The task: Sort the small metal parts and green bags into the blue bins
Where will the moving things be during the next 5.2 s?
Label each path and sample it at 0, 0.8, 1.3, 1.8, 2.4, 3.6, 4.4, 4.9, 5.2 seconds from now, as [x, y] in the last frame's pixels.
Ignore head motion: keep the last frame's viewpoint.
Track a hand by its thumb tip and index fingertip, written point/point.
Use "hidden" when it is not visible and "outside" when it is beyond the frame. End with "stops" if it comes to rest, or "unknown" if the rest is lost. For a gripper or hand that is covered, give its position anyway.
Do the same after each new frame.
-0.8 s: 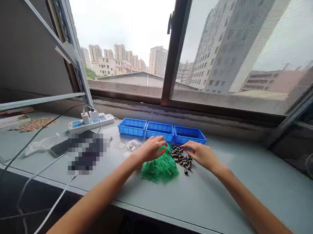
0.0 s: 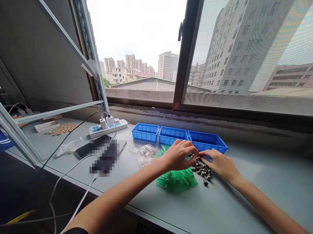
small dark metal part: hidden [194, 148] [197, 149] [198, 149] [198, 148] [199, 145] [215, 143] hidden hidden
left hand: [195, 157]/[197, 157] [194, 144]/[193, 151] [197, 149]/[195, 151] [197, 151]/[199, 151] [198, 153]/[199, 152] [197, 150]/[197, 152] [190, 145]/[193, 147] [184, 144]/[189, 141] [184, 148]/[186, 139]
right hand: [201, 156]/[196, 156] [198, 153]/[193, 149] [200, 151]/[198, 147] [200, 150]/[198, 149] [202, 149]/[198, 145] [202, 146]/[196, 146] [212, 141]/[211, 142] [207, 150]/[202, 142] [205, 153]/[200, 143]

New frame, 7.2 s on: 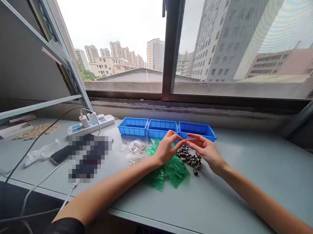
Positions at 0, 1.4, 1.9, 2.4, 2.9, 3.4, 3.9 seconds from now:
small dark metal part: [186, 141] [203, 131] hidden hidden hidden hidden hidden
left hand: [186, 141]/[183, 143] [181, 136]/[183, 131] [188, 147]/[186, 148] [189, 149]/[186, 149] [185, 140]/[185, 149] [178, 139]/[180, 135] [177, 138]/[179, 135]
right hand: [187, 141]/[185, 136] [202, 130]/[201, 130] [197, 135]/[196, 130] [199, 139]/[195, 134] [197, 139]/[192, 132] stops

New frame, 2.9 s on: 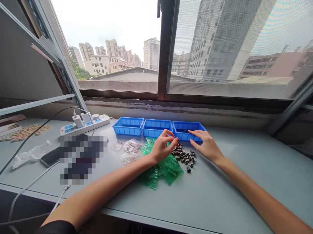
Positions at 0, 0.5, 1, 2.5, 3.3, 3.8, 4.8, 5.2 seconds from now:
left hand: [179, 139]/[179, 148] [172, 138]/[174, 134] [171, 137]/[173, 135] [180, 145]/[180, 155] [179, 146]/[179, 155] [181, 147]/[180, 149] [184, 144]/[180, 142] [182, 145]/[181, 145]
right hand: [191, 139]/[186, 132] [190, 139]/[185, 131] [190, 140]/[185, 131] [182, 148]/[180, 148] [184, 149]/[182, 150] [183, 145]/[183, 145] [181, 141]/[177, 139] [181, 141]/[180, 142]

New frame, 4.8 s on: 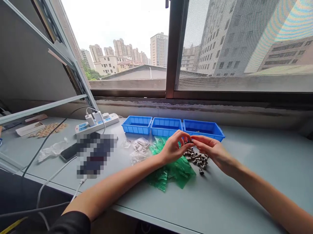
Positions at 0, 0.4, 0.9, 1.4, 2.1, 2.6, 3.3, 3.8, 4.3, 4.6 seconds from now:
small dark metal part: [191, 140] [192, 140] [196, 135] hidden hidden hidden hidden hidden hidden hidden
small dark metal part: hidden hidden hidden hidden hidden hidden hidden [194, 150] [193, 148] [193, 138]
left hand: [195, 144]/[191, 142] [194, 144]/[191, 144] [189, 139]/[189, 138] [182, 135]/[184, 135] [176, 134]/[181, 132] [178, 136]/[184, 140] [179, 137]/[185, 141] [179, 137]/[184, 141] [181, 139]/[187, 142] [192, 142]/[192, 140]
right hand: [193, 141]/[187, 139] [193, 141]/[191, 141] [196, 136]/[192, 136] [204, 134]/[202, 127] [206, 136]/[202, 130] [202, 162]/[199, 151] [193, 153]/[194, 151] [193, 151]/[194, 152] [194, 149]/[192, 147] [194, 137]/[189, 139]

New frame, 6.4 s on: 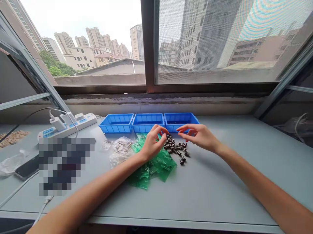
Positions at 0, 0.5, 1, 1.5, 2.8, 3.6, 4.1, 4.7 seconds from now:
small dark metal part: [182, 162] [182, 162] [177, 153] hidden hidden hidden hidden hidden
right hand: [178, 135]/[176, 133] [184, 172]/[170, 145] [179, 155]/[175, 146] [178, 152]/[175, 147] [177, 140]/[174, 143] [177, 143]/[173, 143] [173, 136]/[170, 132] [171, 138]/[166, 135]

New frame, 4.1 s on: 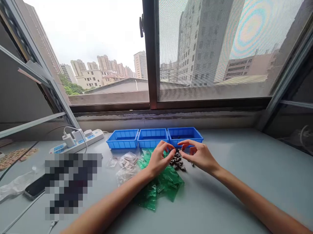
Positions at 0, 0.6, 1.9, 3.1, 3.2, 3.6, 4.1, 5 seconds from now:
small dark metal part: hidden hidden hidden [188, 158] [188, 158] [188, 159] [183, 154] [176, 149]
right hand: [179, 151]/[176, 146] [177, 153]/[172, 150] [176, 152]/[175, 149] [186, 140]/[183, 134] [184, 149]/[184, 145] [189, 162]/[187, 160] [181, 155]/[182, 155] [174, 152]/[175, 148]

